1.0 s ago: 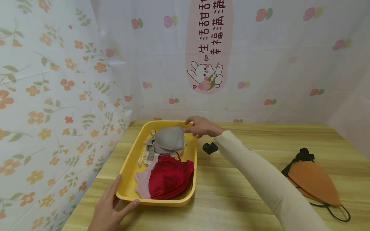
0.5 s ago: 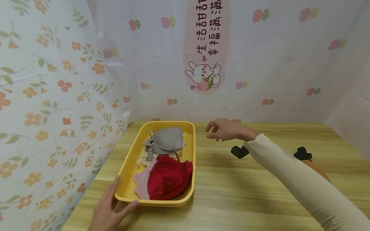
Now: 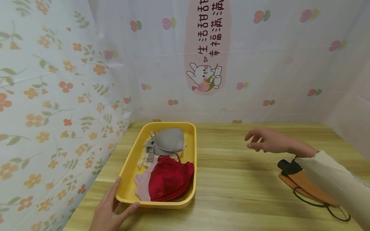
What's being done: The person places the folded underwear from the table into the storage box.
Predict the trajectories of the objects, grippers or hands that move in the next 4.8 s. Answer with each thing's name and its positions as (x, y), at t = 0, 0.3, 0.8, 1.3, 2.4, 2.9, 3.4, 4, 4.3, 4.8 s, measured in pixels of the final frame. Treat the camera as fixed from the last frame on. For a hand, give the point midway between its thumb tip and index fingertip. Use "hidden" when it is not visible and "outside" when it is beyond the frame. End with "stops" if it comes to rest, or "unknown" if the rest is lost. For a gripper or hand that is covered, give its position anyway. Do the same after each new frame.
orange bra with black straps: (306, 185) (306, 185) (306, 185) (306, 185) (312, 183) (309, 177) (305, 170) (278, 158) (263, 162) (231, 160)
right hand: (248, 144) (269, 150) (301, 158) (314, 166) (310, 172) unknown

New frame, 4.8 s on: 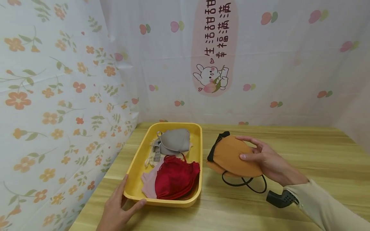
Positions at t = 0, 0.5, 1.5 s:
orange bra with black straps: (235, 157) (198, 155) hidden
right hand: (240, 147) (205, 146) unknown

